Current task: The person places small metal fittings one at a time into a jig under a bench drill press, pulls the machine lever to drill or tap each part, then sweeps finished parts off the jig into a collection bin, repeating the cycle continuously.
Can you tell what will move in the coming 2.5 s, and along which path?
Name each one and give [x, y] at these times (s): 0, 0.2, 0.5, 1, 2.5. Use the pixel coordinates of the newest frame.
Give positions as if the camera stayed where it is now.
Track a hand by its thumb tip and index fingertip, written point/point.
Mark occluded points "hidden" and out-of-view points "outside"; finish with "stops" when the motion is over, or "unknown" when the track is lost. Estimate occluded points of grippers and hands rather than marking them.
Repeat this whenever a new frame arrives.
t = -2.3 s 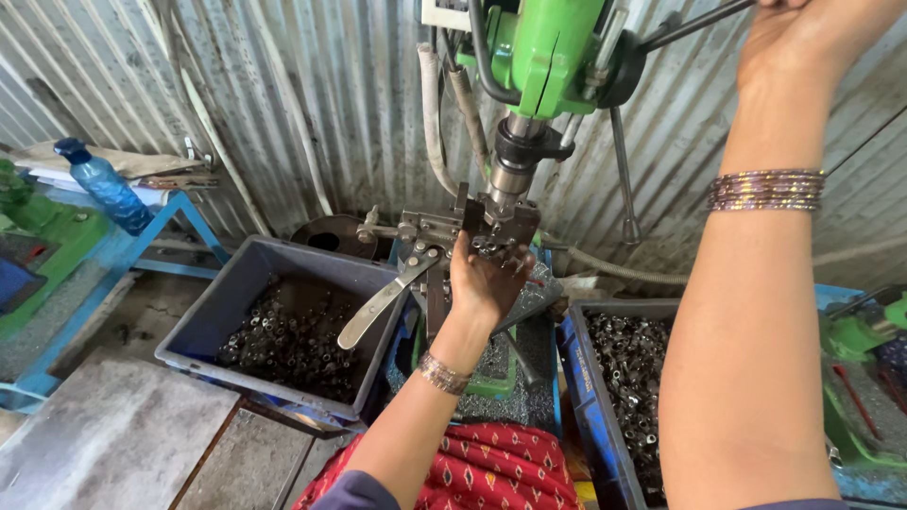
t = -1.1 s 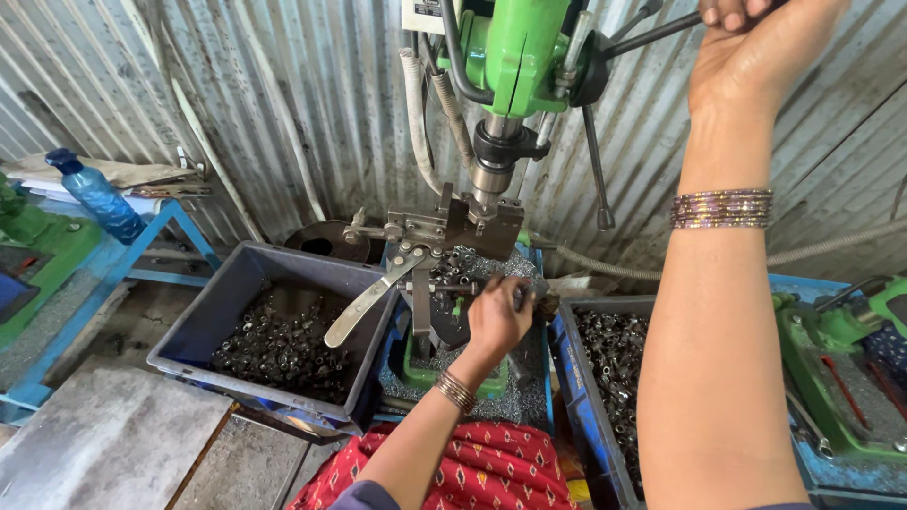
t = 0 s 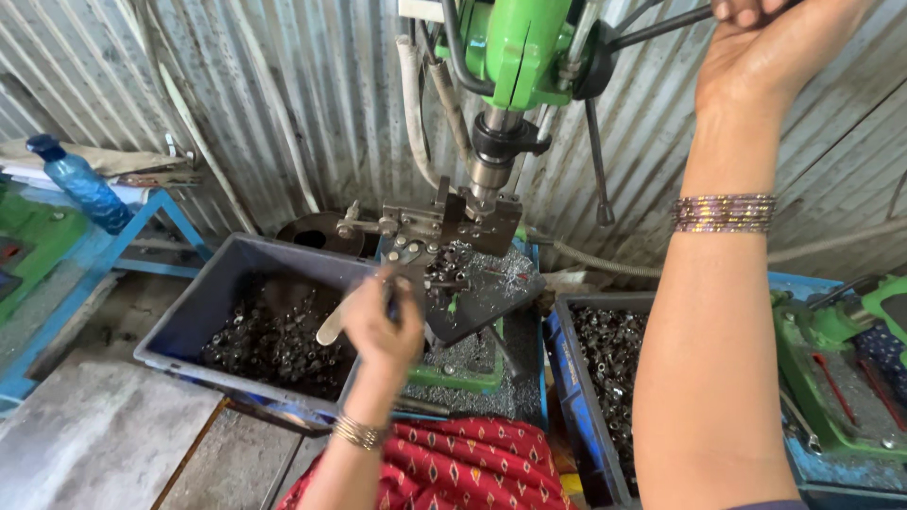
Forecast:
black three-spoke drill press feed lever: [635, 37] [637, 37] [640, 40] [636, 58] [632, 73]
steel toggle clamp lever: [357, 300] [349, 279] [364, 245] stops
left hand: [408, 280]/[402, 263] [370, 242]/[347, 214] [391, 231]/[379, 204] [383, 231]/[376, 210] [378, 230]/[374, 212]
right hand: outside/[788, 23] outside/[787, 22] outside/[790, 26] [758, 49]/[780, 63] [815, 118]/[745, 132]

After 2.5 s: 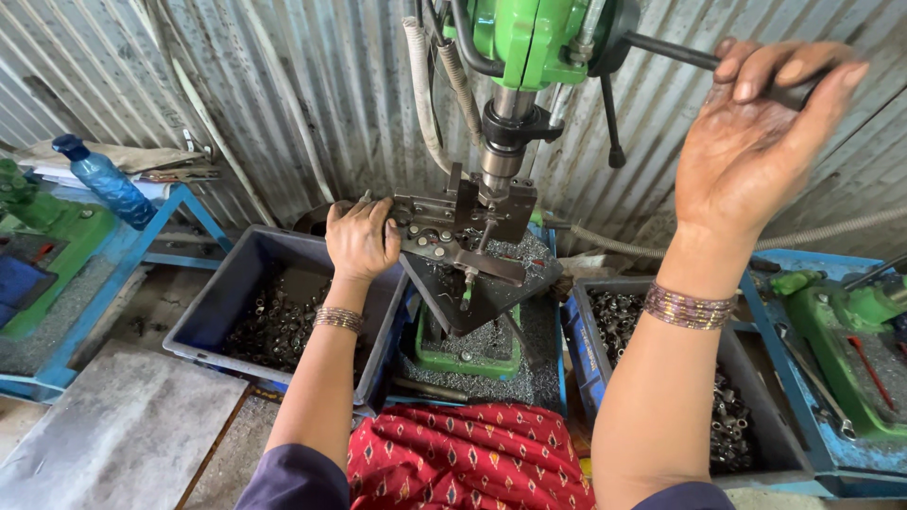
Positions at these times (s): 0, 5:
steel toggle clamp lever: [373, 234] [368, 281]
left hand: [392, 220]/[388, 201] [484, 300]/[460, 272]

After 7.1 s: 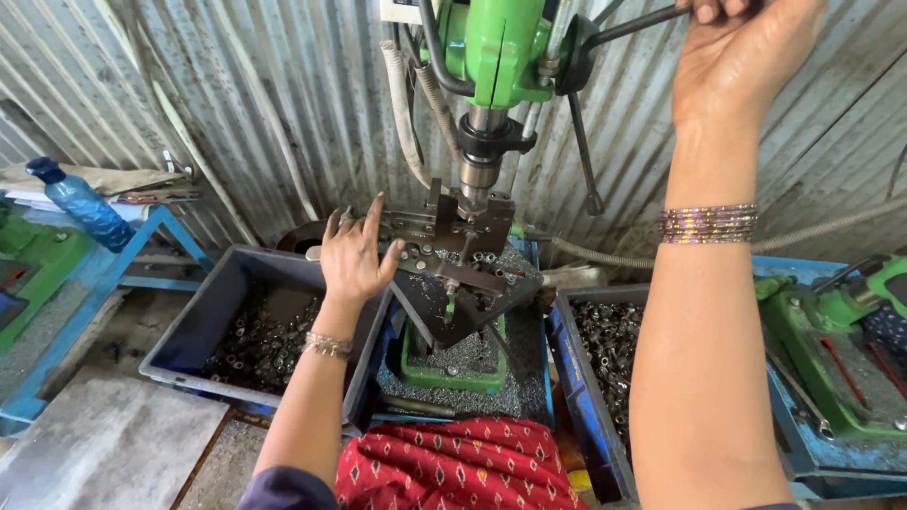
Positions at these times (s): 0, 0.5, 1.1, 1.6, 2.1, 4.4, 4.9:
black three-spoke drill press feed lever: [618, 31] [620, 49] [616, 54] [616, 58] [617, 63] hidden hidden
steel toggle clamp lever: [360, 254] [358, 255] [360, 256] [360, 256] [360, 256] [358, 300] [358, 300]
left hand: [403, 236]/[377, 189] [402, 237]/[381, 195] [399, 235]/[381, 195] [397, 236]/[381, 196] [396, 235]/[381, 196] [501, 304]/[485, 284] [485, 303]/[466, 293]
right hand: outside/[754, 9] [808, 38]/[746, 76] [804, 63]/[741, 100] [800, 77]/[733, 114] [798, 88]/[731, 127] unknown

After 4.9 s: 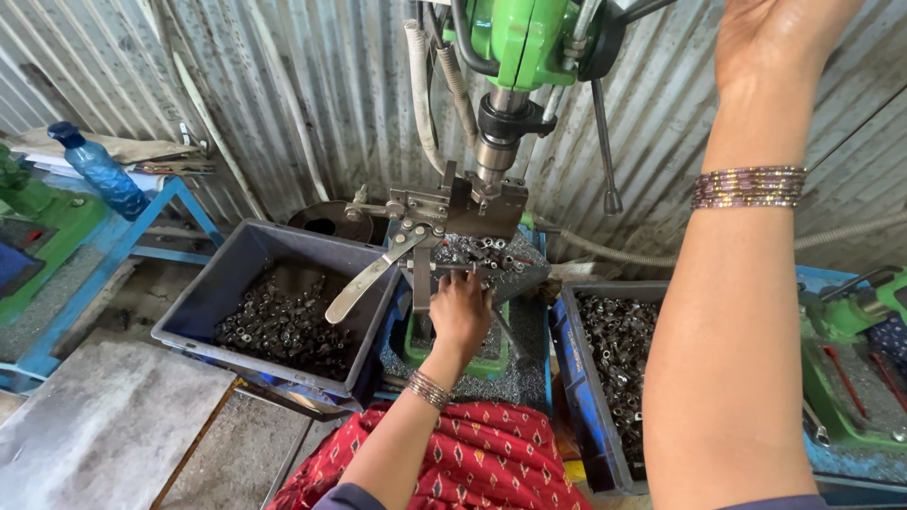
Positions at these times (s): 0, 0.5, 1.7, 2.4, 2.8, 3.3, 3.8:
black three-spoke drill press feed lever: hidden [650, 10] [653, 13] [646, 39] [647, 44] stops
steel toggle clamp lever: [366, 278] [366, 278] [375, 231] stops
left hand: [491, 291]/[473, 279] [486, 230]/[480, 222] [413, 215]/[396, 170] [413, 212]/[398, 174] [411, 213]/[397, 174] stops

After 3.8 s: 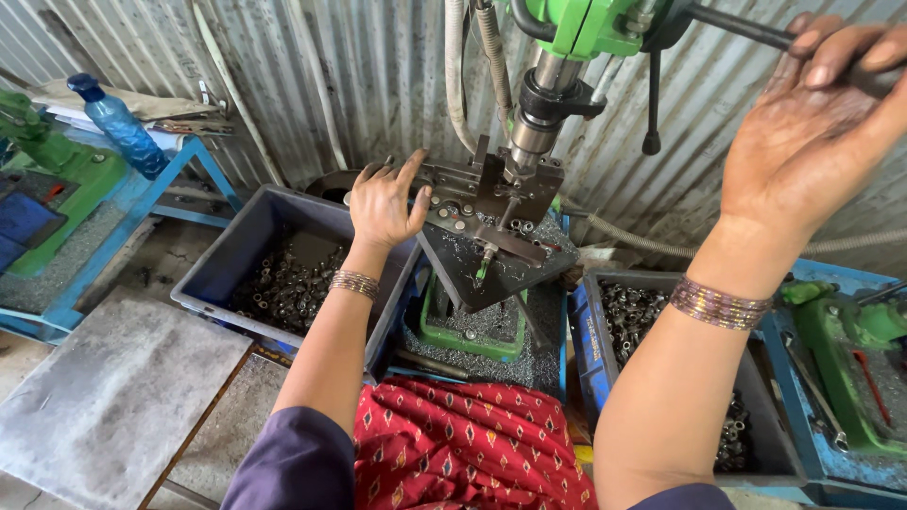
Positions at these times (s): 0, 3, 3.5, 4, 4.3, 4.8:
black three-spoke drill press feed lever: [714, 18] outside outside outside outside [713, 4]
steel toggle clamp lever: [394, 203] [387, 256] [387, 256] [380, 257] [384, 209] [390, 205]
left hand: [428, 187]/[420, 146] [525, 215]/[515, 209] [502, 189]/[492, 188] [436, 246]/[424, 219] [417, 191]/[393, 142] [422, 191]/[406, 164]
right hand: outside/[824, 110] outside outside outside outside outside/[869, 40]

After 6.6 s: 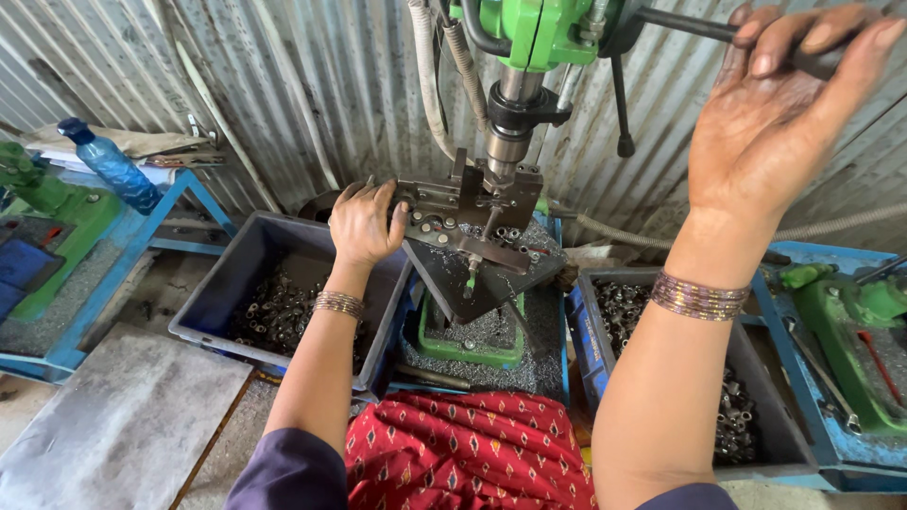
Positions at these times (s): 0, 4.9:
black three-spoke drill press feed lever: [666, 20] outside
left hand: [404, 202]/[391, 180] [413, 201]/[394, 155]
right hand: [891, 51]/[796, 89] outside

